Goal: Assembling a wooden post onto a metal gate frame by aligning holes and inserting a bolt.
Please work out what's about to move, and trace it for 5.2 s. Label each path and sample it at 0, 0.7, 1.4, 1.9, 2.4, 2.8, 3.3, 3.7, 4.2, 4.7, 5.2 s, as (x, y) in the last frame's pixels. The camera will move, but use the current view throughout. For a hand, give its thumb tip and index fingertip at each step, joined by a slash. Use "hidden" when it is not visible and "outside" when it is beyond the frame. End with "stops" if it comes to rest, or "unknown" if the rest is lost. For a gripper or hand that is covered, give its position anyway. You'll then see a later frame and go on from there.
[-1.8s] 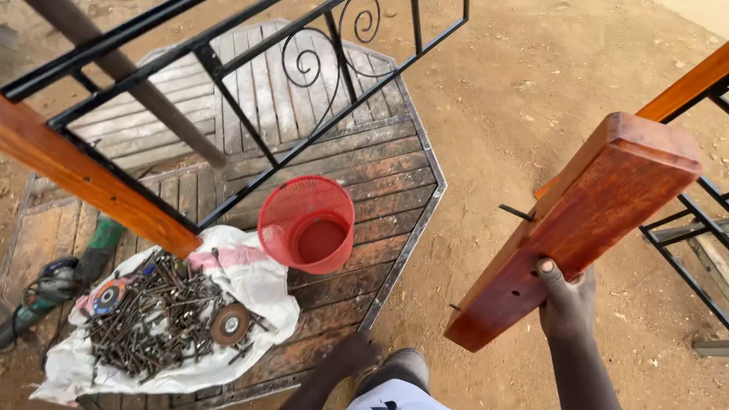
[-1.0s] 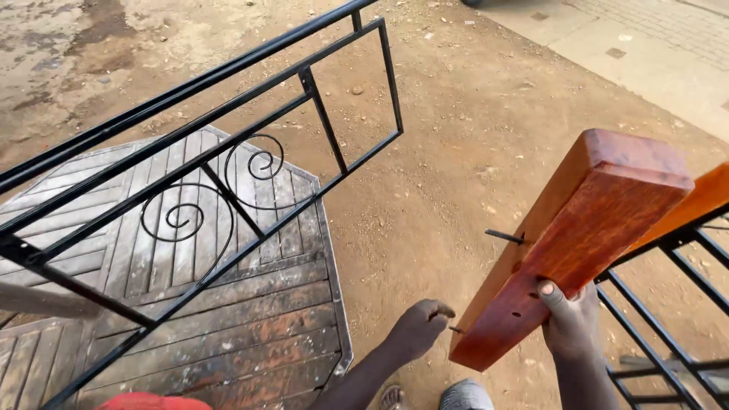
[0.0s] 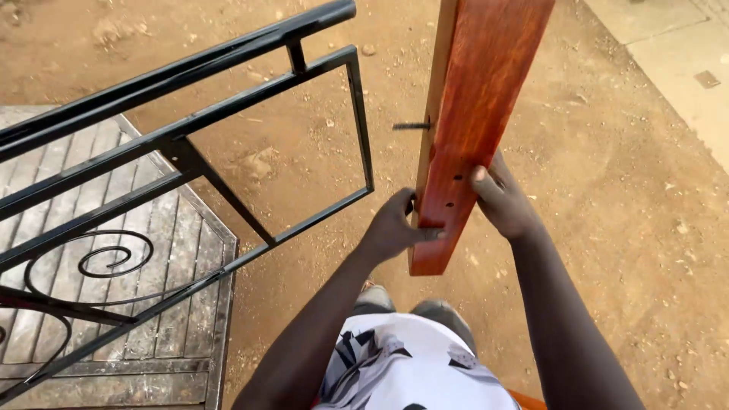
reddish varnished wooden post: (469, 120) (421, 58) (400, 53) (398, 51) (395, 55) (400, 49) (383, 64) stops
black metal gate frame: (148, 199) (148, 199) (148, 199) (148, 199) (148, 199) (148, 199) (148, 199) (217, 136) (204, 147) stops
long metal bolt: (411, 125) (385, 71) (371, 69) (372, 69) (369, 76) (373, 70) (362, 79) (347, 80) stops
small silver nut: hidden hidden hidden hidden hidden hidden hidden hidden hidden (352, 159) (342, 85)
left hand: (446, 238)/(425, 203) (365, 156)/(353, 148) (364, 149)/(357, 145) (361, 148)/(356, 143) (366, 136)/(361, 128) (363, 139)/(358, 131) (363, 138)/(357, 131) (373, 134)/(358, 127) (355, 140)/(347, 129) (343, 150)/(346, 145) (338, 82)/(339, 80)
right hand: (468, 166)/(461, 129) (413, 107)/(418, 76) (397, 96)/(397, 72) (395, 95)/(394, 69) (392, 102)/(391, 75) (396, 95)/(396, 69) (392, 108)/(392, 79) (385, 104)/(381, 74) (379, 110)/(376, 84) stops

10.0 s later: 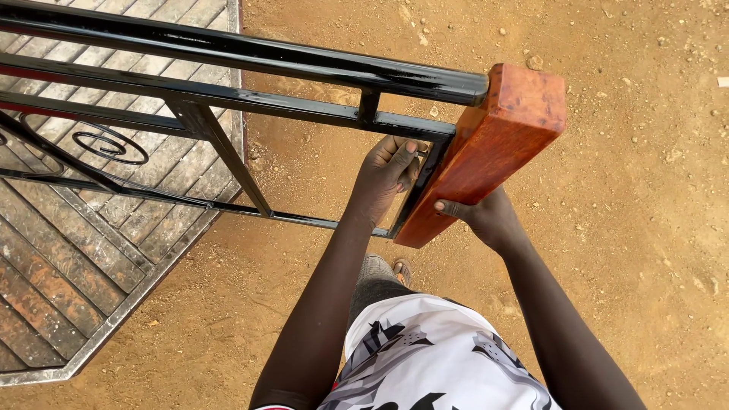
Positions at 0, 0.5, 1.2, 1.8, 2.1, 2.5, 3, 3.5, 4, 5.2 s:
left hand: (413, 143)/(423, 145) (418, 159)/(425, 156) (406, 178)/(423, 153) (418, 147)/(423, 152) (424, 139)/(421, 152) (423, 143)/(419, 156) (421, 142)/(418, 159) (420, 154)/(416, 160) (417, 156)/(428, 148) (425, 143)/(424, 154)

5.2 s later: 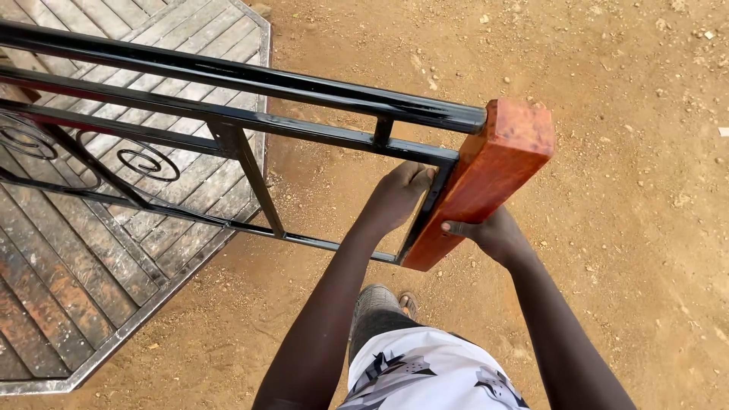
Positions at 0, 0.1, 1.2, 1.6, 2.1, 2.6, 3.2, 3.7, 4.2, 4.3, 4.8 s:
reddish varnished wooden post: (478, 184) (479, 184) (480, 183) (480, 181) (480, 175) (508, 178) (512, 191) (515, 192) (514, 196) (513, 202) (513, 209)
black metal gate frame: (239, 148) (239, 148) (239, 148) (239, 148) (239, 148) (251, 162) (252, 167) (256, 179) (262, 192) (264, 197) (265, 200)
left hand: (432, 171)/(430, 182) (426, 182)/(433, 174) (431, 168)/(431, 185) (426, 174)/(435, 171) (407, 227)/(401, 220) (407, 270)/(398, 237) (406, 271)/(407, 240) stops
right hand: (436, 227)/(455, 200) (434, 225)/(453, 196) (436, 225)/(451, 196) (438, 225)/(452, 197) (448, 227)/(456, 199) (429, 264)/(436, 240) (426, 268)/(431, 252) (444, 269)/(451, 261) (442, 261)/(444, 257) stops

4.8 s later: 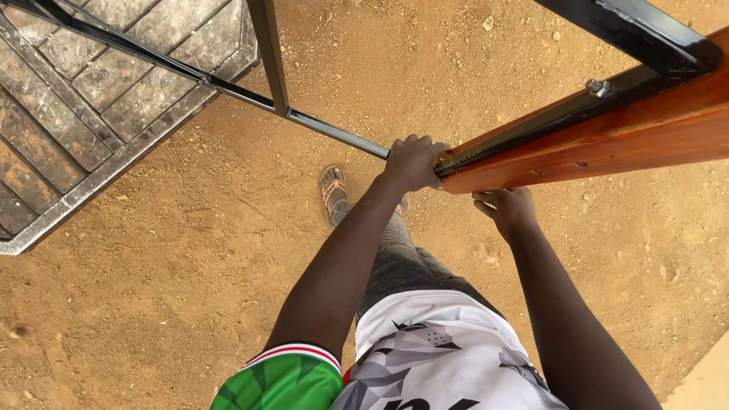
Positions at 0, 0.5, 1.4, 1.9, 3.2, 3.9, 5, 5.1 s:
reddish varnished wooden post: (598, 139) (600, 144) (611, 133) (610, 131) (586, 166) (580, 174) (481, 60) (477, 52)
black metal gate frame: (271, 57) (271, 61) (264, 18) (268, 29) (253, 82) (249, 64) outside outside
left hand: (441, 188)/(447, 150) (443, 190)/(449, 152) (441, 197)/(447, 158) (439, 199)/(443, 160) (440, 192)/(444, 155) (438, 187)/(440, 155) (459, 191)/(455, 169) (460, 192)/(460, 168)
right hand: (484, 185)/(486, 177) (486, 184)/(487, 177) (488, 191)/(491, 187) (490, 193)/(491, 192) (497, 191)/(491, 192) (502, 198)/(496, 200) (482, 183)/(481, 178) (481, 185)/(480, 180)

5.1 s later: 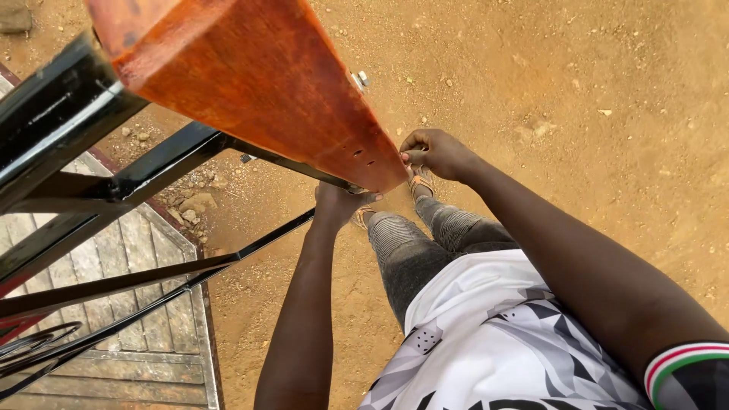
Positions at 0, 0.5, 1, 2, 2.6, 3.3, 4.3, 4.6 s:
reddish varnished wooden post: (285, 91) (298, 94) (340, 93) (391, 87) (396, 98) (309, 93) (412, 71) (437, 41)
black metal gate frame: (114, 233) (106, 247) (108, 247) (123, 246) (129, 238) (111, 240) (130, 256) (138, 260)
right hand: (402, 158)/(401, 152) (401, 154)/(399, 153) (401, 150)/(398, 158) (400, 151)/(394, 154) (407, 154)/(408, 164) (393, 141)/(397, 155) (417, 159)/(414, 167) (404, 151)/(402, 151)

